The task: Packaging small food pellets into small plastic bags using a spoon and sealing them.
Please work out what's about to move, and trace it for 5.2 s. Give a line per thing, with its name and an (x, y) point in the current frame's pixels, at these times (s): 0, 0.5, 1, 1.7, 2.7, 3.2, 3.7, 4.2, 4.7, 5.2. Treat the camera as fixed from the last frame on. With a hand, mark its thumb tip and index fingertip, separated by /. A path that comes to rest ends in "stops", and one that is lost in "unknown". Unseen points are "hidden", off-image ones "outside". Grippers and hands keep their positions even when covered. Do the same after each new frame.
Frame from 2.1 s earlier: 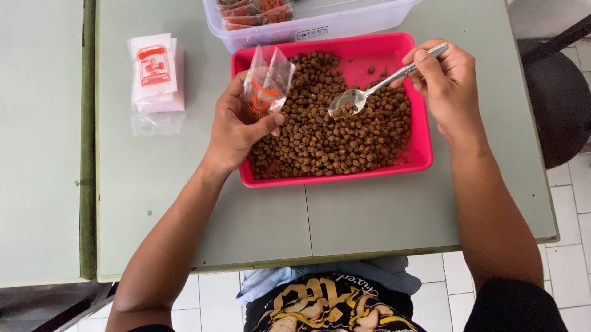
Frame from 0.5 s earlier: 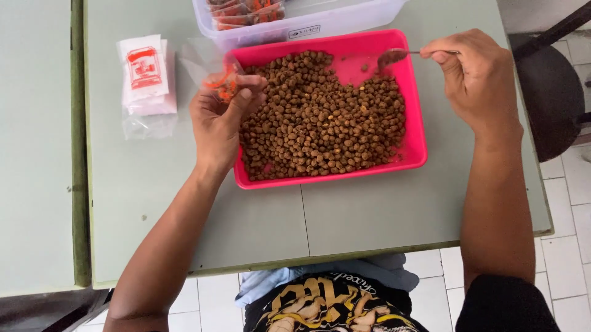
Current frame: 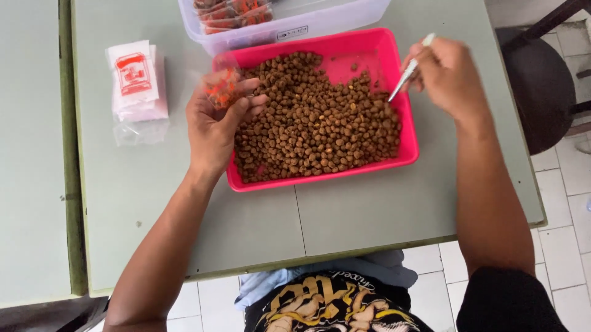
metal spoon: (395, 91) (371, 94) (385, 73) (390, 65) (393, 79) (396, 74) (397, 76) (399, 75) stops
small clear plastic bag with orange print: (220, 87) (222, 88) (238, 90) (232, 80) (229, 80) stops
left hand: (245, 96)/(239, 82) (238, 92)/(247, 84) (252, 99)/(254, 95) (245, 98)/(248, 94) (241, 93)/(260, 96) (241, 94)/(253, 99) (242, 96)/(248, 103) stops
right hand: (413, 46)/(406, 68) (387, 53)/(379, 74) (415, 32)/(402, 54) (419, 28)/(406, 49) (407, 45)/(397, 69) (416, 31)/(406, 54) (425, 27)/(412, 52) (431, 26)/(417, 50) stops

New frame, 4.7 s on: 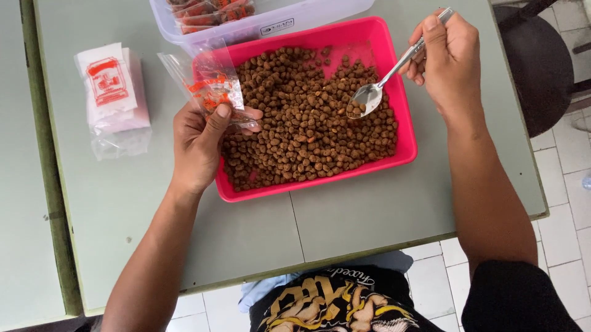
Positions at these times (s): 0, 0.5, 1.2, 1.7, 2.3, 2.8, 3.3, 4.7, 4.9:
metal spoon: (397, 67) (398, 68) (359, 76) (354, 22) (331, 26) (264, 68) (254, 94) outside outside
small clear plastic bag with orange print: (210, 83) (210, 84) (236, 101) (248, 113) (251, 112) (246, 104) (238, 119) (332, 69) (319, 66)
left hand: (226, 105)/(238, 112) (225, 106)/(235, 111) (260, 129)/(251, 114) (259, 137)/(259, 117) (257, 140)/(254, 121) (258, 140)/(252, 117) (235, 129)/(253, 131) (343, 48)/(329, 87) (325, 49)/(327, 77)
right hand: (430, 14)/(415, 43) (431, 15)/(417, 42) (389, 32)/(370, 42) outside outside (274, 45)/(272, 40) (262, 58)/(265, 70) outside outside

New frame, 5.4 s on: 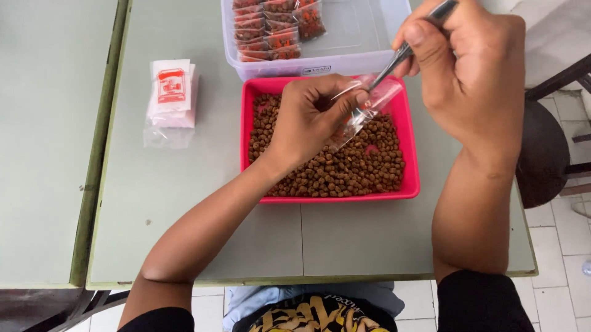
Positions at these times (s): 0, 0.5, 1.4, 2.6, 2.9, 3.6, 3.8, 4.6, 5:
metal spoon: (390, 67) (416, 39) (370, 69) (377, 54) (386, 50) (409, 31) (411, 31) (389, 89) (367, 123)
small clear plastic bag with orange print: (362, 109) (343, 100) (307, 51) (327, 49) (321, 44) (300, 22) (302, 27) (273, 98) (269, 92)
left hand: (366, 95)/(369, 105) (348, 80)/(344, 104) (306, 47)/(320, 46) (342, 86)/(349, 65) (341, 80)/(341, 63) (322, 53)/(317, 31) (323, 57)/(318, 36) (285, 113)/(284, 106) (284, 112)/(278, 101)
right hand: (415, 16)/(408, 40) outside/(452, 13) (355, 35)/(354, 47) (352, 33)/(355, 40) (385, 17)/(400, 39) outside/(412, 13) outside/(414, 15) (409, 77)/(397, 85) (380, 103)/(371, 114)

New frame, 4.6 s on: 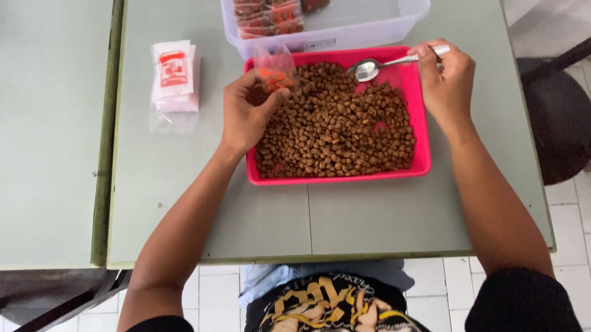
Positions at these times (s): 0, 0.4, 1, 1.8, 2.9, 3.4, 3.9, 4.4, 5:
metal spoon: (399, 61) (376, 98) (389, 80) (373, 104) (381, 96) (388, 92) (391, 84) (393, 80) (401, 78)
small clear plastic bag with orange print: (275, 74) (271, 68) (271, 62) (272, 66) (277, 70) stops
right hand: (422, 45)/(408, 56) (390, 76)/(379, 89) (413, 52)/(401, 54) (386, 79)/(379, 95) (401, 63)/(397, 78) (408, 58)/(403, 74) (413, 57)/(406, 69) (419, 59)/(407, 70) (428, 47)/(420, 60)

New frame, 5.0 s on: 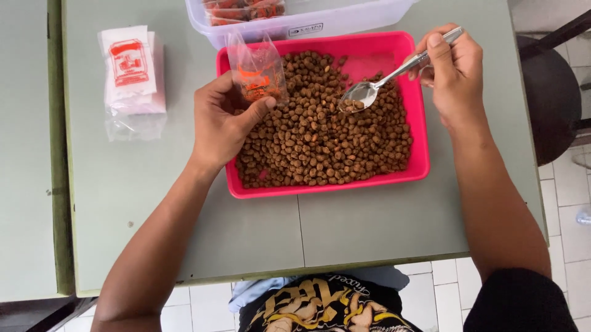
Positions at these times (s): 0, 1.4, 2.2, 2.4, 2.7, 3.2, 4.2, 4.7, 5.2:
metal spoon: (399, 71) (368, 13) (288, 67) (283, 73) (285, 70) outside (363, 106) (364, 113) (374, 106)
small clear plastic bag with orange print: (257, 72) (283, 79) (269, 89) (264, 92) (265, 92) (262, 68) (249, 60) stops
left hand: (276, 100)/(269, 87) (284, 115)/(277, 88) (268, 102)/(275, 102) (262, 95)/(271, 107) (259, 92)/(266, 108) (274, 107)/(268, 82) (269, 94)/(260, 77) (269, 93)/(258, 82) (269, 93)/(259, 84)
right hand: (431, 35)/(421, 49) outside (295, 43)/(300, 49) (291, 51)/(296, 60) (296, 56)/(296, 57) outside (378, 84)/(369, 96) (379, 80)/(370, 93) (394, 70)/(383, 80)

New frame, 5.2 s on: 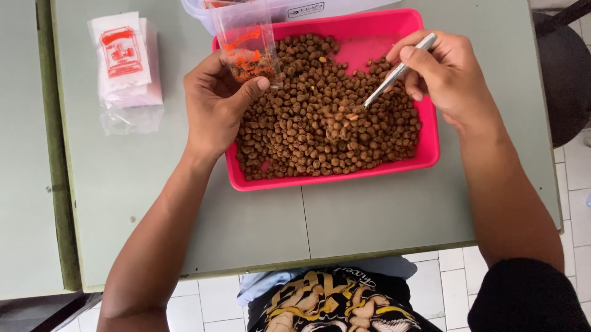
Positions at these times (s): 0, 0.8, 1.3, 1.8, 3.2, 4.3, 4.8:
metal spoon: (380, 89) (381, 75) (383, 70) (387, 63) (427, 25) (360, 2) (285, 42)
small clear plastic bag with orange print: (246, 43) (245, 45) (245, 45) (247, 45) (268, 65) (273, 67) (264, 72)
left hand: (269, 77)/(258, 68) (269, 79)/(257, 69) (270, 79)/(257, 72) (270, 82)/(258, 63) (276, 94)/(262, 61) (271, 96)/(264, 64) (265, 93)/(266, 76)
right hand: (402, 49)/(391, 61) (409, 42)/(394, 57) (416, 37)/(401, 52) (424, 33)/(406, 46) outside outside (291, 5)/outside

